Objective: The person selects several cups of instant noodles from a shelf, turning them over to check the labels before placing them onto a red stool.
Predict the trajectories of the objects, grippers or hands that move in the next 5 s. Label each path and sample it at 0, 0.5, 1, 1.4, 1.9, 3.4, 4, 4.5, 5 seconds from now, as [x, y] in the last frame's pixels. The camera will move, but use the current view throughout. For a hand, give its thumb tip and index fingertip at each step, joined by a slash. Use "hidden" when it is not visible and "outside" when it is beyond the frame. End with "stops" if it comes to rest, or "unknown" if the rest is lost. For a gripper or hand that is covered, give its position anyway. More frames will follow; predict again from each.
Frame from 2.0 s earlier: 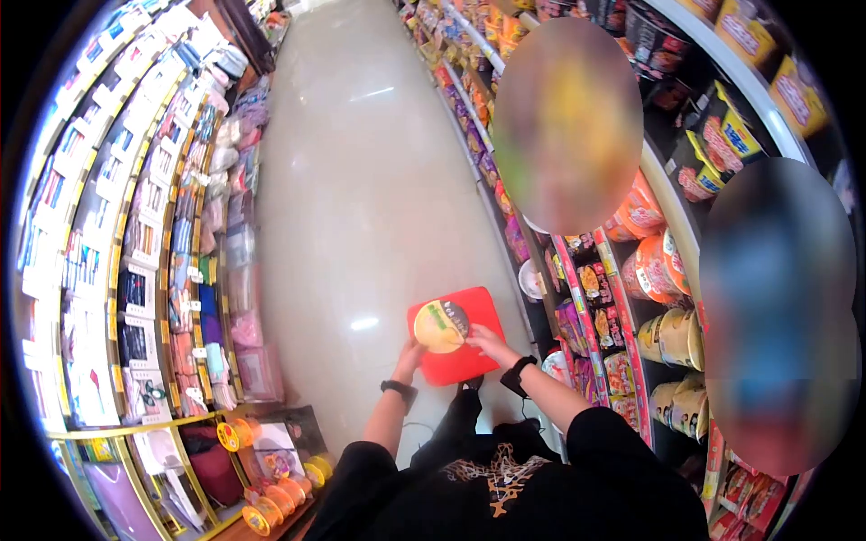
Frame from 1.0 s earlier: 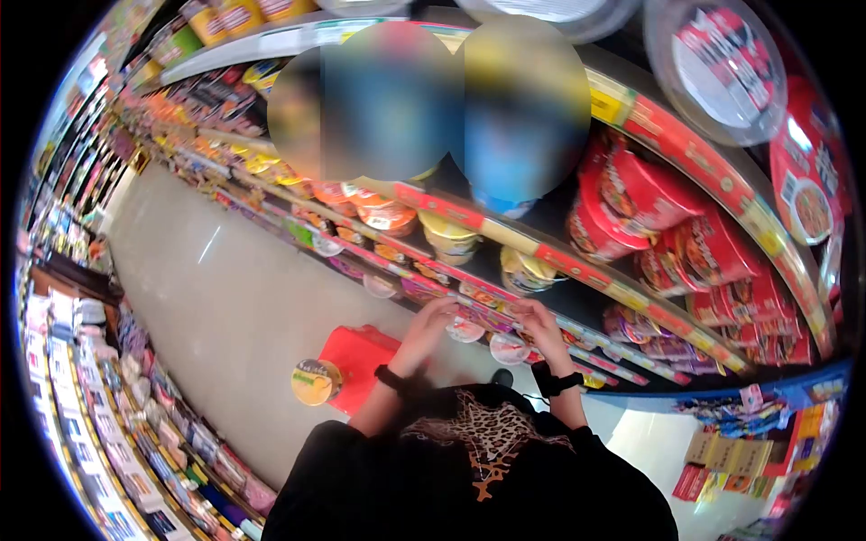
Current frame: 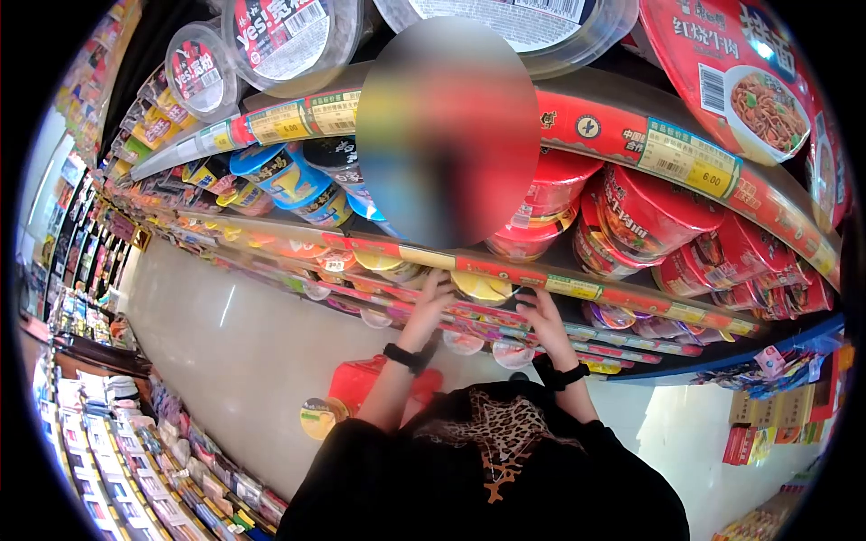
yellow instant noodle cup: [482, 283] [464, 301] [380, 330] [325, 376] [297, 416] [228, 406] [256, 412] stops
left hand: [451, 298]/[448, 264] [425, 333]/[423, 294] [340, 375]/[335, 346] [302, 427]/[291, 402] [288, 455]/[282, 440] [219, 481]/[186, 457] [253, 498]/[212, 474] [245, 501]/[196, 485] [247, 498]/[201, 475]
right hand: [519, 309]/[526, 280] [502, 316]/[510, 289] [412, 338]/[405, 314] [338, 374]/[326, 352] [296, 403]/[296, 395] [222, 393]/[217, 378] [241, 403]/[232, 384] [236, 399]/[233, 381] [238, 406]/[236, 381]

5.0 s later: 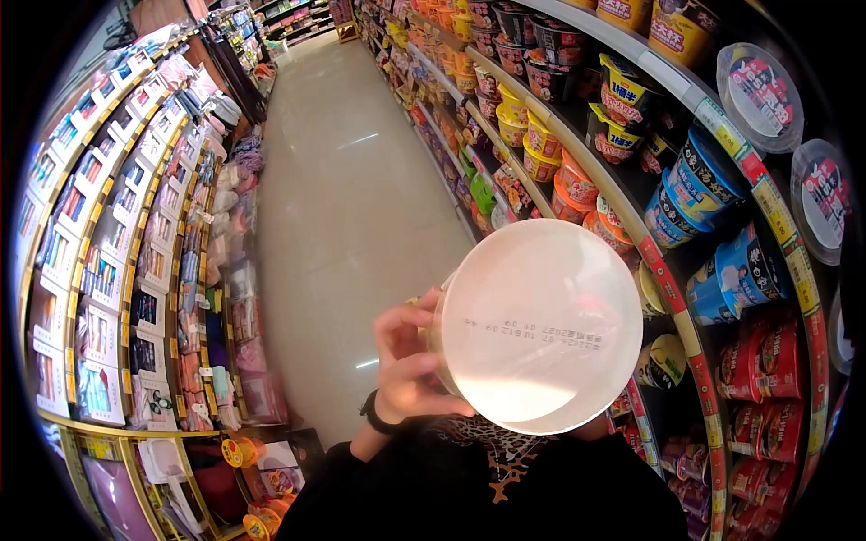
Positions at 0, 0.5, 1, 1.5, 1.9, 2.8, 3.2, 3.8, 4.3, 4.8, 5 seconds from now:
yellow instant noodle cup: [537, 326] [539, 326] [538, 331] [532, 319] [447, 281] [445, 299] [448, 304] stops
left hand: [467, 411]/[431, 339] [472, 414]/[437, 346] [472, 415]/[437, 350] [472, 414]/[430, 342] [420, 310]/[414, 247] [396, 254]/[452, 226] [403, 262]/[446, 234] [412, 261]/[456, 233] stops
right hand: [582, 319]/[553, 276] [584, 330]/[555, 280] [579, 336]/[553, 277] [558, 354]/[540, 266] [511, 385]/[523, 305] [474, 386]/[471, 368] [476, 392]/[475, 374] stops

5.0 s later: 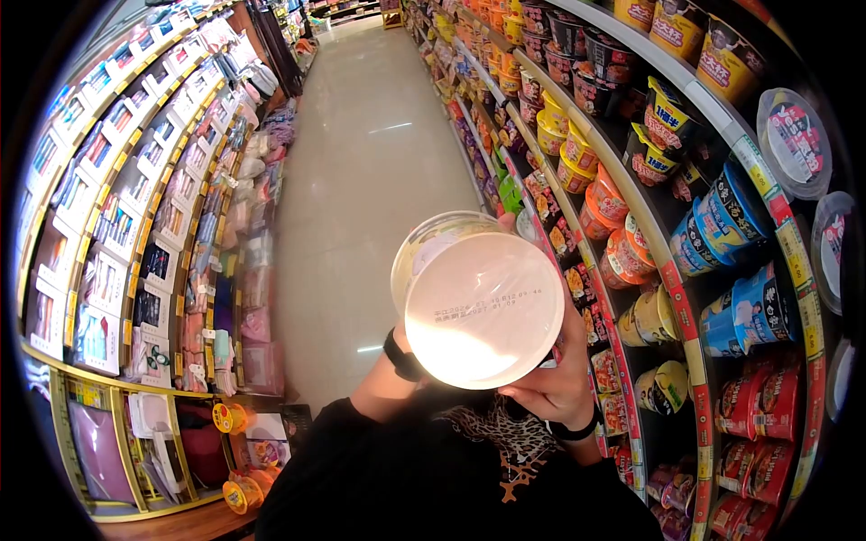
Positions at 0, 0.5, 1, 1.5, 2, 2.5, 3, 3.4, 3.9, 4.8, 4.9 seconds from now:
yellow instant noodle cup: [479, 302] [479, 300] [470, 268] [466, 260] [446, 283] [437, 309] [435, 304] [429, 302] stops
yellow instant noodle cup: [662, 388] [662, 388] [662, 388] [662, 388] [662, 388] [662, 388] [662, 388] [662, 388] [662, 388] [655, 401] [652, 404]
left hand: [457, 245]/[503, 225] [461, 245]/[497, 223] [442, 264]/[475, 228] [432, 264]/[423, 234] [414, 283]/[415, 276] [415, 310]/[416, 302] [431, 305]/[411, 290] [532, 326]/[521, 299] [628, 392]/[629, 376] [663, 387]/[664, 371] [657, 389]/[657, 376]
right hand: [499, 386]/[503, 369] [498, 384]/[501, 367] [499, 369]/[515, 315] [496, 298]/[514, 246] [466, 286]/[470, 276] [450, 303]/[452, 295] [490, 307]/[489, 303] [604, 367]/[604, 357] [656, 441]/[658, 433] [670, 431]/[674, 421] [669, 433]/[675, 423]

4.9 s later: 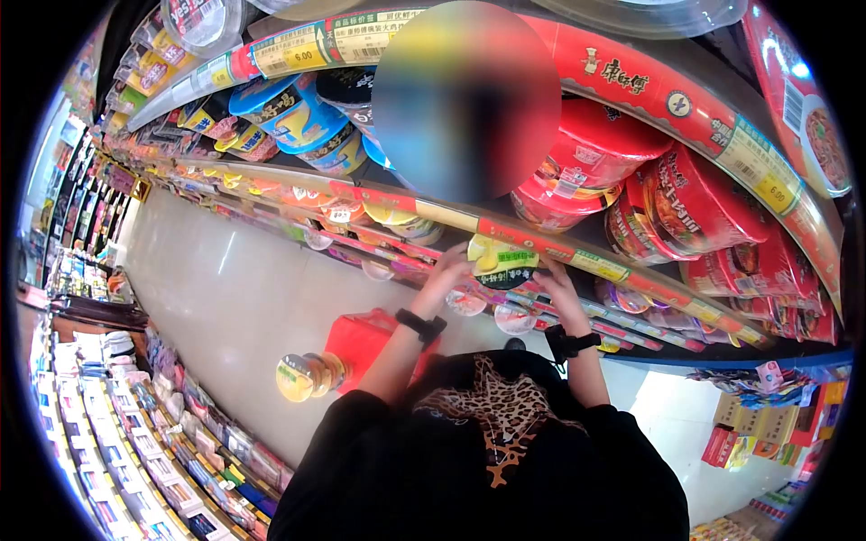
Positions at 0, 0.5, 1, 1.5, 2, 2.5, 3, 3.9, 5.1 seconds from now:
yellow instant noodle cup: [503, 261] [495, 278] [471, 286] [405, 309] [365, 328] [311, 339] [248, 359] [276, 383] [277, 383]
left hand: [469, 261]/[468, 245] [480, 286]/[477, 275] [453, 331]/[428, 279] [376, 373]/[329, 313] [334, 389]/[283, 342] [295, 396]/[251, 362] [242, 403]/[223, 388] [262, 402]/[263, 398] [306, 335]/[284, 323]
right hand: [537, 273]/[539, 254] [524, 307]/[520, 295] [510, 313]/[506, 289] [459, 340]/[445, 295] [410, 352]/[390, 302] [340, 351]/[319, 312] [281, 374]/[253, 347] [277, 378]/[271, 364] [361, 314]/[358, 303]

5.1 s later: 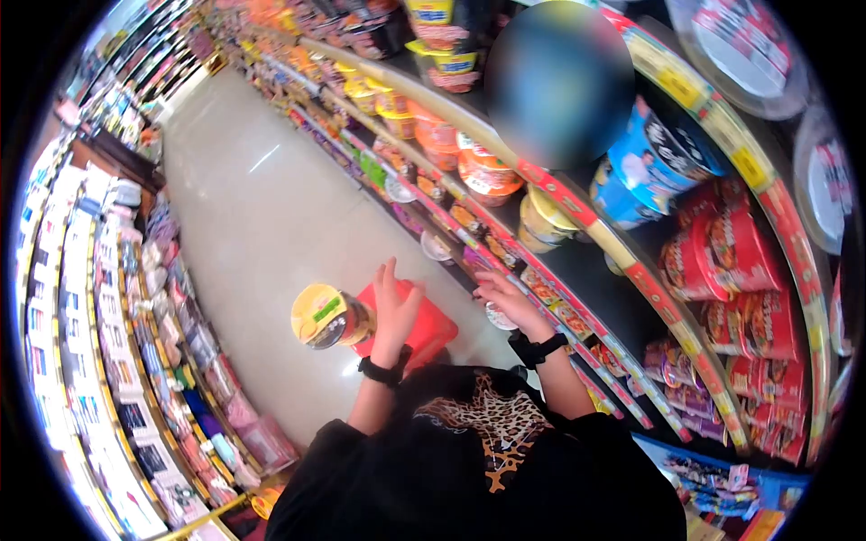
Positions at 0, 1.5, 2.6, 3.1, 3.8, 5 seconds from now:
yellow instant noodle cup: [552, 214] [556, 245] [501, 268] [449, 311] [422, 343] [398, 321]
left hand: [421, 284]/[392, 261] [545, 259]/[546, 212] [488, 297]/[479, 260] [434, 324]/[426, 308] [407, 350]/[405, 344] [444, 334]/[444, 330]
right hand: [483, 289]/[476, 277] [594, 276]/[600, 251] [536, 288]/[540, 259] [473, 312]/[472, 291] [433, 335]/[435, 324] [506, 329]/[500, 326]

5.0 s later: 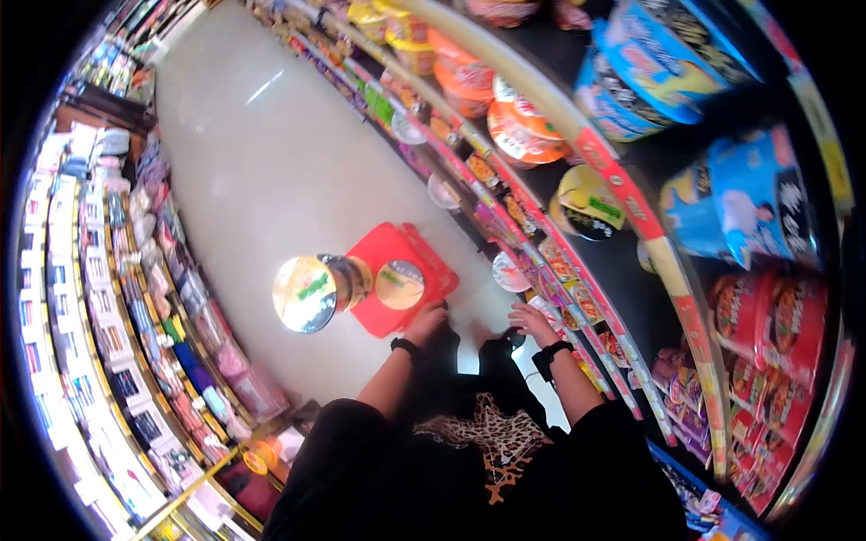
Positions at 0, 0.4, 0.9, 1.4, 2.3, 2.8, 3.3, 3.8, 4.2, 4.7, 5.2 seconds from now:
yellow instant noodle cup: [589, 203] [589, 203] [583, 212] [591, 249] [489, 284] [432, 318] [403, 306] [389, 285] stops
left hand: [448, 313]/[448, 305] [528, 254]/[529, 238] [582, 208]/[574, 180] [577, 249]/[580, 231] [463, 299]/[463, 281] [406, 330]/[409, 317] [380, 320]/[382, 308] [372, 304]/[365, 290] [380, 304]/[370, 299] [447, 282]/[439, 273] [608, 279]/[608, 266]
right hand: [517, 312]/[511, 306] [583, 300]/[574, 287] [629, 274]/[625, 248] [628, 301]/[623, 277] [541, 302]/[529, 289] [469, 322]/[461, 312] [428, 307]/[426, 295] [414, 293]/[418, 278] [429, 297]/[428, 287] [516, 299]/[506, 289] [645, 309]/[636, 294]

